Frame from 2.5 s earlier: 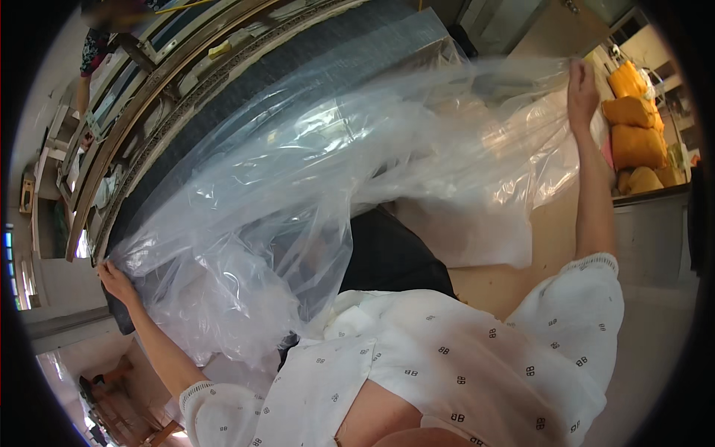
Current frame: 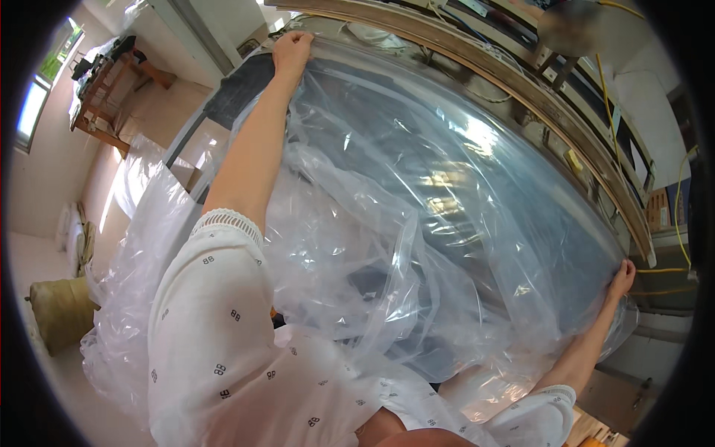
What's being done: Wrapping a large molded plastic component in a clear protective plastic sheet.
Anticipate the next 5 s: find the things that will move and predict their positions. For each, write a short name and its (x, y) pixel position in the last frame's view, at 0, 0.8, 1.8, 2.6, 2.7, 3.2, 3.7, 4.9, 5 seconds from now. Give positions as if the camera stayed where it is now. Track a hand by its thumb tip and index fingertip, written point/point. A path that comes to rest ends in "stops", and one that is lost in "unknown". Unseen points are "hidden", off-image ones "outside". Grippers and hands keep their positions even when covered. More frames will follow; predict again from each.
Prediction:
large clear plastic sheet: (419, 229) (410, 226) (393, 223) (480, 272) (482, 275) (468, 282) (422, 289) (418, 232) (420, 225)
left hand: (312, 36)/(310, 37) (260, 36)/(265, 35) (195, 70)/(200, 66) (417, 129)/(413, 126) (367, 114)/(364, 113) (311, 156)/(310, 159) (193, 161)/(196, 156) (284, 53)/(284, 53) (302, 55)/(301, 56)
right hand: (625, 260)/(626, 261) (637, 266)/(633, 263) (586, 302)/(600, 291) (593, 280)/(606, 277) (583, 288)/(599, 275) (580, 258)/(597, 246) (542, 274)/(559, 243) (610, 223)/(613, 223) (600, 226)/(603, 223)

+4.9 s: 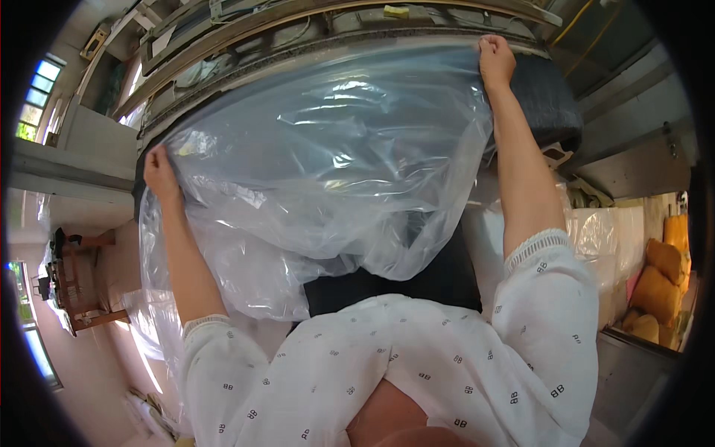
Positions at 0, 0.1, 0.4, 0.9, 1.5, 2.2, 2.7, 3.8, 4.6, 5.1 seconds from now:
large clear plastic sheet: (324, 173) (326, 168) (328, 158) (334, 144) (322, 146) (291, 219) (349, 178) (195, 346) (231, 351) (510, 423)
left hand: (150, 145)/(152, 145) (163, 135)/(165, 136) (174, 103)/(173, 102) (174, 107)/(170, 117) (146, 146)/(148, 145) (147, 260)/(141, 259) (273, 231)/(275, 227) (255, 402)/(245, 385) (326, 398)/(344, 412) (398, 333)/(462, 335)
right hand: (486, 29)/(491, 27) (482, 39)/(484, 35) (485, 32)/(488, 33) (497, 32)/(511, 38) (457, 73)/(463, 59) (484, 86)/(479, 68) (505, 71)/(499, 56) (152, 290)/(160, 274) (144, 328)/(155, 299) unknown

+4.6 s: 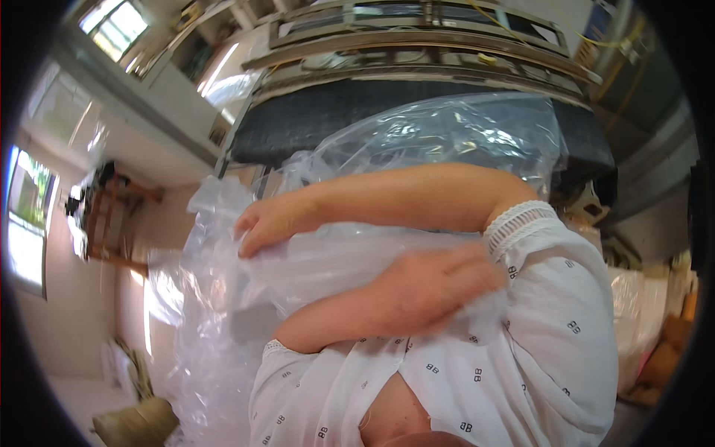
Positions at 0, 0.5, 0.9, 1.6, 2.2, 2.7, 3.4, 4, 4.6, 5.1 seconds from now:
large clear plastic sheet: (363, 235) (595, 244) (587, 253) (538, 161) (534, 148) (500, 250) (532, 220) (526, 200) (515, 204) (498, 206)
left hand: (440, 291)/(476, 274) (527, 177)/(557, 165) (654, 171)/(648, 164) outside unknown
right hand: (250, 210)/(260, 203) (692, 241)/(684, 204) unknown

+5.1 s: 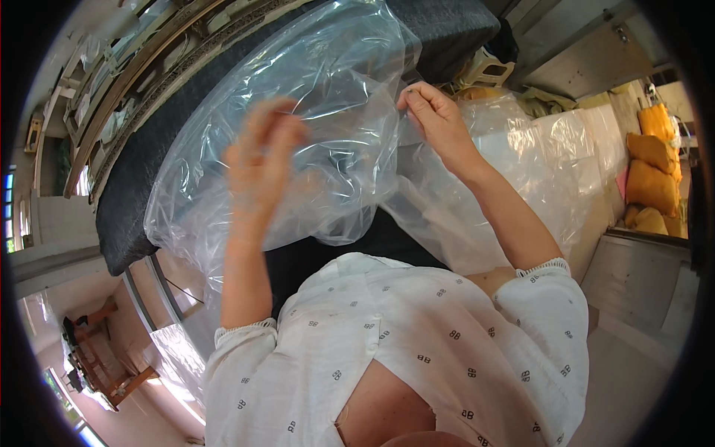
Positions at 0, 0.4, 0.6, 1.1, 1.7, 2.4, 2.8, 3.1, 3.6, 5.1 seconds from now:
large clear plastic sheet: (346, 162) (295, 174) (281, 226) (279, 225) (307, 173) (366, 162) (354, 179) (349, 173) (385, 196) (267, 175)
left hand: (293, 122)/(294, 108) (185, 267)/(178, 258) (260, 300)/(254, 294) (291, 92)/(301, 75) (290, 34)/(311, 36) (402, 59)/(396, 37) (377, 48)/(379, 43) (187, 45)/(177, 44) (62, 208)/(60, 204) (93, 214)/(94, 217)
right hand: (407, 102)/(401, 112) (364, 133)/(365, 141) (373, 233)/(368, 231) (427, 263)/(416, 261) (468, 138)/(468, 140) (418, 45)/(436, 57) (425, 83)/(427, 84) (486, 200)/(482, 197) (555, 232)/(553, 225) outside

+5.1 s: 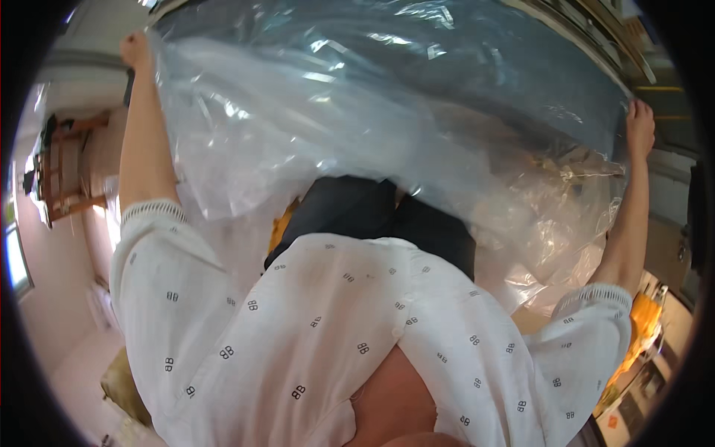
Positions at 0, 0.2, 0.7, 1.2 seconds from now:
large clear plastic sheet: (374, 117) (348, 104) (337, 125) (395, 82)
left hand: (130, 37)/(129, 41) (113, 43)/(110, 50) (124, 40)/(124, 43) (147, 26)/(148, 28)
right hand: (626, 97)/(630, 97) (555, 134)/(532, 140) (449, 162)/(444, 145) (663, 228)/(676, 178)

